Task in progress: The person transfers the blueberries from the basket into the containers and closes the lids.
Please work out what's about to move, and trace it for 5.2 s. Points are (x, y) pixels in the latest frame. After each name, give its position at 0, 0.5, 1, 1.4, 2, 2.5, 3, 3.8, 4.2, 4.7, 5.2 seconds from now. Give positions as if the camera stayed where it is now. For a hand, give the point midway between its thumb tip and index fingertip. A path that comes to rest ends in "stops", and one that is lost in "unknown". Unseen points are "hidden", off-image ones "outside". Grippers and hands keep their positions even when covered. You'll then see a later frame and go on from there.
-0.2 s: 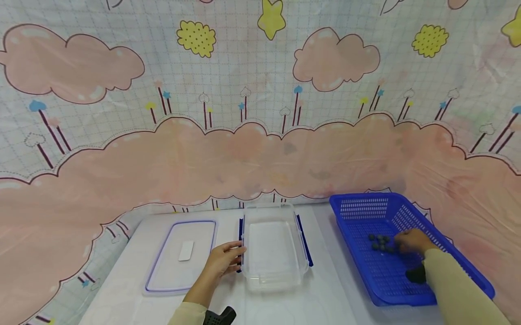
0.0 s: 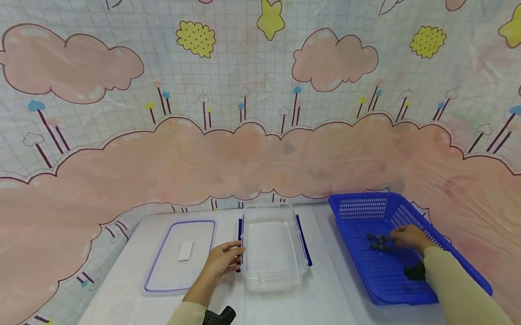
dark blueberry: hidden hidden (358, 226) (347, 224) (334, 220) (323, 215) (305, 213) (284, 218) (273, 220) (262, 225) (257, 228)
right hand: (386, 235) (370, 227) (351, 226) (340, 225) (328, 220) (316, 214) (299, 212) (279, 218) (268, 220) (256, 224) (251, 227)

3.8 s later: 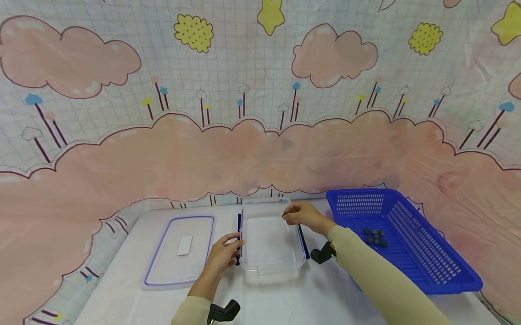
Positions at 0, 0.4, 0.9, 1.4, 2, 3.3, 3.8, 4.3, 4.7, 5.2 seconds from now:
dark blueberry: (284, 216) (273, 217) (261, 222) (256, 226) (253, 235) stops
right hand: (278, 216) (267, 217) (256, 222) (250, 225) (249, 228) (375, 211) (378, 227) (376, 231) (376, 232) (377, 228)

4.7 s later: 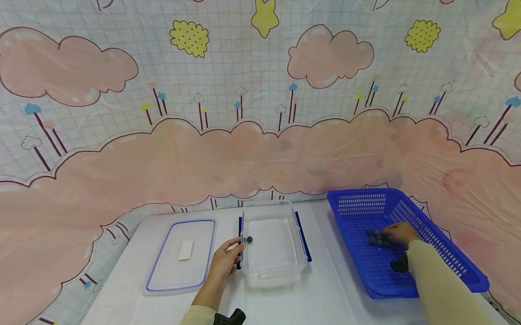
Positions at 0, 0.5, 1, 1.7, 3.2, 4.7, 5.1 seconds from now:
blueberry: hidden hidden (374, 219) (357, 216) (326, 215) (274, 218) (267, 220)
right hand: (379, 233) (380, 228) (370, 218) (352, 214) (321, 214) (269, 218) (262, 219)

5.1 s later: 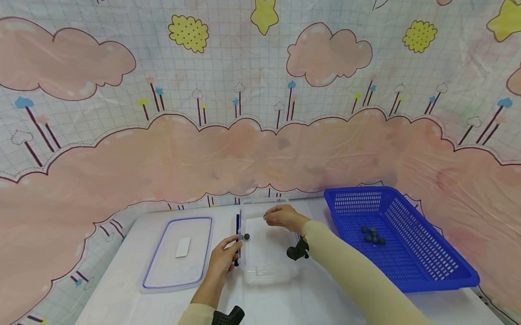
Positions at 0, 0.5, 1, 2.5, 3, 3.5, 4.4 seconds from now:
blueberry: (265, 218) (259, 223) (247, 231) stops
blueberry: (373, 229) (373, 229) (373, 229) (373, 229) (373, 228) (374, 231) (363, 216)
right hand: (259, 217) (254, 222) (261, 205) (369, 220) (369, 227) (369, 231) (356, 212)

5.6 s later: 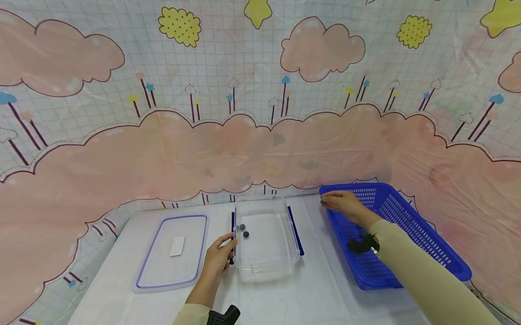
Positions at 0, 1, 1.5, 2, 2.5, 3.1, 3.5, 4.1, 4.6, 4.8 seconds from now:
blueberry: (323, 202) (290, 209) (279, 213) (269, 214) (262, 214) (256, 217) (255, 228) stops
right hand: (316, 198) (284, 208) (273, 212) (263, 213) (256, 213) (250, 216) (254, 210) (321, 179) (361, 199) (359, 211)

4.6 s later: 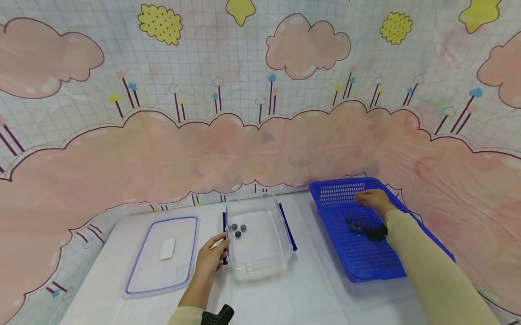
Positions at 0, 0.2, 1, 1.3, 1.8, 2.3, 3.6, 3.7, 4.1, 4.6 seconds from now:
blueberry: (349, 219) (349, 219) (348, 220) (349, 221) (349, 220) (342, 211) (326, 210) (323, 210) (315, 208) (299, 208)
right hand: (350, 195) (349, 207) (342, 219) (344, 219) (345, 219) (337, 212) (319, 207) (318, 207) (309, 207) (293, 205)

